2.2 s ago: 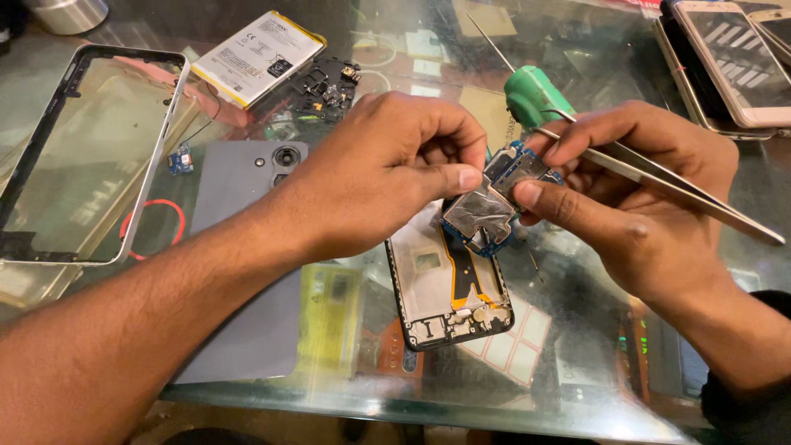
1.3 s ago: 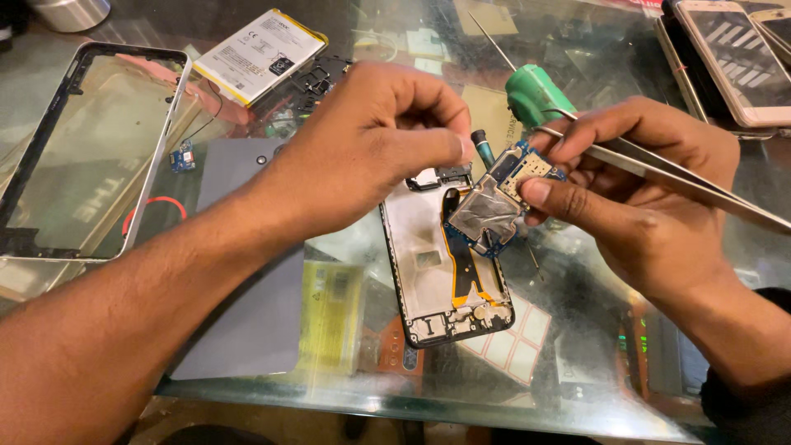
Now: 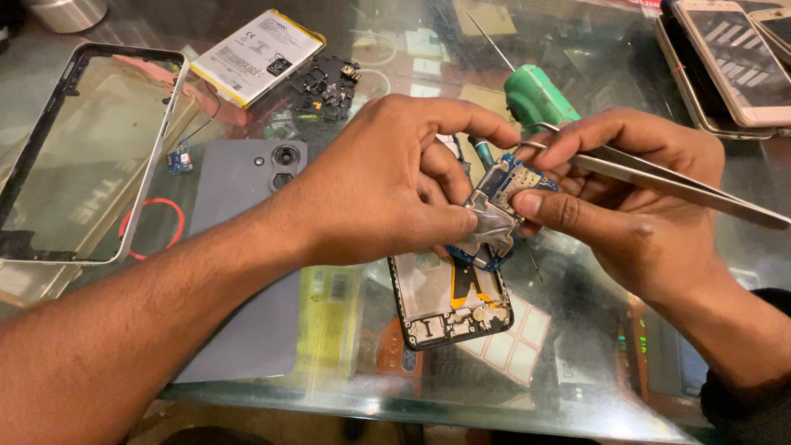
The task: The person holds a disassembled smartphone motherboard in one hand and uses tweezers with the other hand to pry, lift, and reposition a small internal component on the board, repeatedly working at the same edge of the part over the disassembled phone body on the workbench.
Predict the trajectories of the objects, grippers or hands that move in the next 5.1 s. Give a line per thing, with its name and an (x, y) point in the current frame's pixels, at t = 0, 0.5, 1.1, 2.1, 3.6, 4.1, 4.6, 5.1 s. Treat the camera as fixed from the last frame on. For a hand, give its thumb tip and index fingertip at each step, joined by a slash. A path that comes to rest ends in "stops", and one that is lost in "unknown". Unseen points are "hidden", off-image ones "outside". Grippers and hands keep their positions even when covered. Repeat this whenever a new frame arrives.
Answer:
blue smartphone motherboard: (498, 211) (491, 211) (496, 208) (513, 206) (510, 217) (505, 227) (494, 231) (488, 230)
curved metal tweezers: (658, 180) (662, 169) (682, 183) (712, 181) (673, 236) (672, 238) (649, 238) (633, 245)
left hand: (462, 223)/(506, 147) (467, 236)/(516, 132) (482, 242)/(504, 161) (496, 244)/(527, 159) (492, 251)/(521, 173) (490, 261)/(523, 183) (485, 263)/(512, 188) (478, 264)/(509, 192)
right hand: (526, 197)/(545, 158) (596, 144)/(550, 127) (573, 161)/(568, 137) (592, 202)/(574, 151) (554, 223)/(560, 188) (538, 233)/(553, 198) (524, 230)/(540, 197) (519, 232)/(531, 200)

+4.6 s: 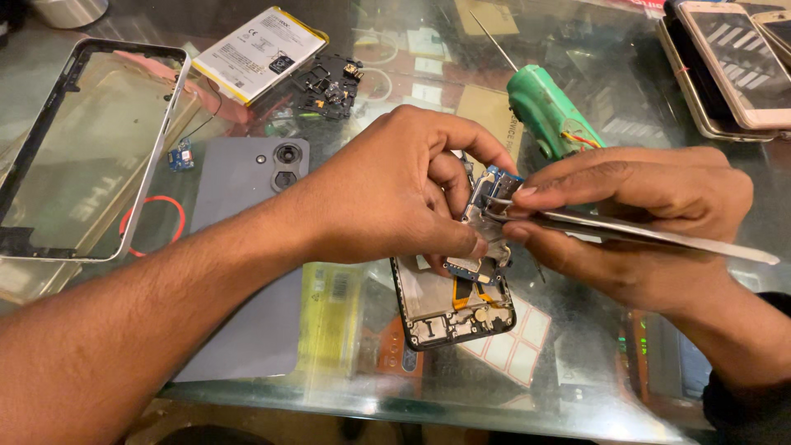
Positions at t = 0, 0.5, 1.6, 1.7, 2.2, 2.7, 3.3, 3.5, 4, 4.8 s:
blue smartphone motherboard: (487, 226) (481, 225) (480, 228) (480, 228) (474, 228) (473, 232) (471, 228) (468, 228) (464, 232) (458, 230)
curved metal tweezers: (632, 232) (617, 239) (612, 252) (617, 243) (607, 245) (606, 244) (610, 221) (605, 219) (592, 230) (588, 232)
left hand: (478, 256)/(504, 185) (471, 257)/(502, 189) (471, 259)/(502, 194) (469, 258)/(502, 194) (463, 258)/(493, 198) (462, 262)/(492, 199) (458, 257)/(490, 194) (453, 256)/(486, 192) (453, 258)/(481, 198) (445, 255)/(472, 195)
right hand: (515, 225)/(530, 194) (510, 227)/(522, 197) (510, 223)/(520, 200) (512, 210)/(524, 191) (503, 221)/(514, 195) (500, 214)/(511, 201) (508, 201)/(521, 187) (506, 202)/(517, 185) (491, 208)/(502, 194) (489, 201)/(506, 195)

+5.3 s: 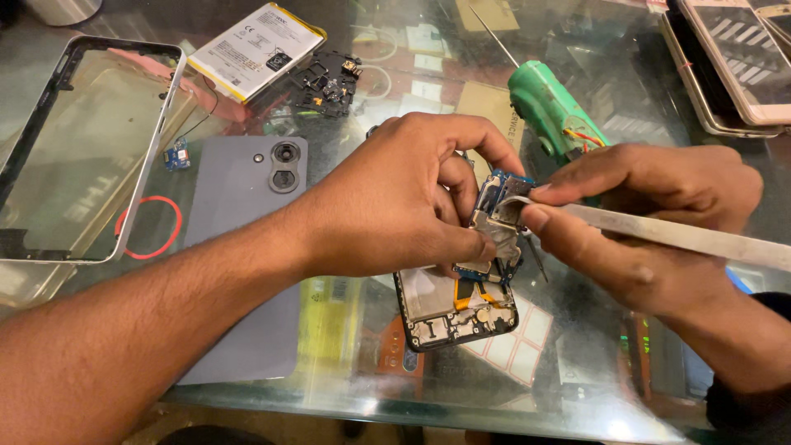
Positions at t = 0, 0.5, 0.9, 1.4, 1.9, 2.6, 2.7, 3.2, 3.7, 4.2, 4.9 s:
curved metal tweezers: (650, 230) (643, 246) (637, 237) (649, 222) (646, 227) (644, 219) (643, 221) (635, 225) (631, 231) (654, 209) (663, 220)
left hand: (483, 259)/(507, 188) (487, 259)/(515, 188) (486, 256)/(509, 193) (490, 259)/(520, 194) (487, 257)/(514, 189) (486, 255)/(509, 189) (485, 255)/(510, 189) (480, 254)/(507, 188) (484, 257)/(506, 192) (490, 181)/(511, 183) (494, 240)/(507, 178)
right hand: (537, 204)/(554, 188) (530, 227)/(534, 196) (520, 217)/(528, 201) (524, 203)/(533, 185) (523, 208)/(535, 192) (524, 196)/(534, 180) (522, 197)/(532, 180) (517, 205)/(527, 189) (512, 215)/(528, 201) (542, 167)/(543, 140) (558, 198)/(579, 166)

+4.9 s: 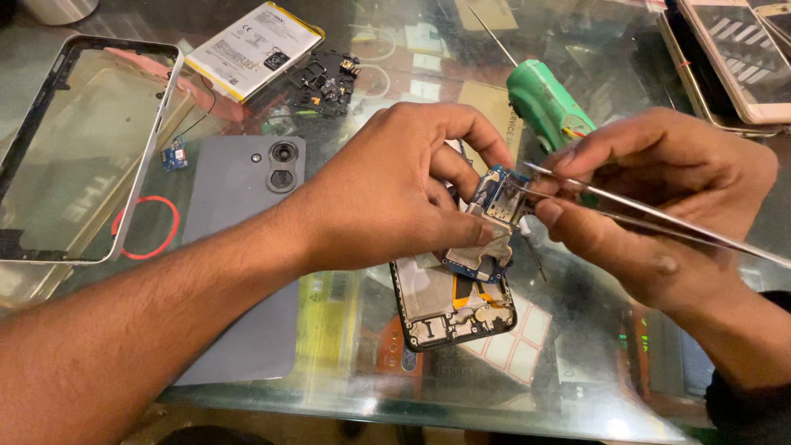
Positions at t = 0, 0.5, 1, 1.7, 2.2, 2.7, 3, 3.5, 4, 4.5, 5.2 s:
curved metal tweezers: (655, 219) (646, 196) (661, 192) (655, 204) (658, 203) (660, 200) (666, 210) (656, 218) (651, 211) (653, 220) (652, 227)
left hand: (486, 239)/(500, 177) (478, 231)/(502, 140) (484, 236)/(507, 152) (486, 239)/(507, 154) (489, 239)/(512, 155) (490, 239)/(506, 154) (492, 240)/(512, 155) (493, 240)/(511, 157) stops
right hand: (551, 197)/(572, 165) (543, 202)/(554, 178) (555, 191)/(566, 175) (549, 209)/(564, 185) (549, 202)/(563, 184) (554, 199)/(564, 189) (559, 212)/(579, 178) (544, 216)/(556, 197) (539, 211)/(551, 195) (536, 218)/(546, 197) (542, 222)/(551, 199)

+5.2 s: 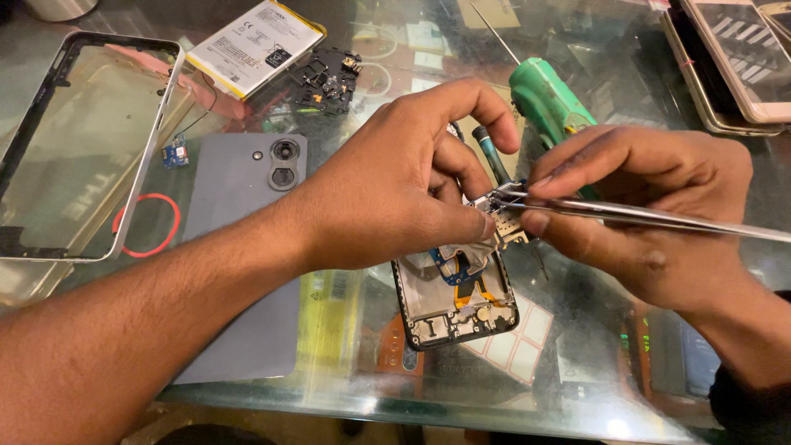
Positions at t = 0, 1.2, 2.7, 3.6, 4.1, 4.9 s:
curved metal tweezers: (646, 216) (659, 181) (645, 205) (642, 206) (640, 203) (643, 216)
left hand: (489, 234)/(501, 153) (489, 238)/(521, 169) (484, 218)/(508, 173) (487, 232)/(515, 169) (485, 232)/(514, 169) (490, 231)/(505, 157)
right hand: (538, 214)/(546, 191) (558, 190)/(580, 169) (544, 208)/(561, 180) (533, 205)/(544, 193) (533, 208)/(543, 194) (535, 202)/(546, 186)

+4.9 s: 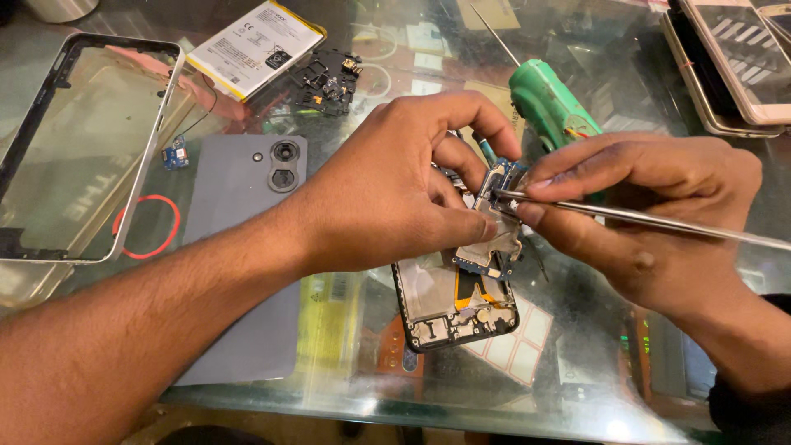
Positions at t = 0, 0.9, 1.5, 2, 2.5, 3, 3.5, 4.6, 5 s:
blue smartphone motherboard: (494, 219) (489, 219) (483, 221) (478, 225) (477, 222) stops
curved metal tweezers: (643, 218) (634, 208) (626, 203) (617, 214) (615, 209) (618, 205) (621, 199) (619, 196) (614, 205)
left hand: (490, 233)/(505, 160) (482, 231)/(497, 159) (476, 229)/(491, 163) (477, 235)/(488, 172) (476, 230)/(485, 168) (471, 233)/(487, 171) (471, 234)/(482, 170) (473, 227)/(476, 163) (479, 232)/(474, 168)
right hand: (534, 204)/(546, 188) (529, 197)/(535, 179) (531, 195)/(534, 177) (515, 214)/(520, 198) (513, 208)/(521, 193) (512, 197)/(523, 181) (519, 189)/(531, 174) (518, 184)/(532, 173) (512, 197)/(524, 182)

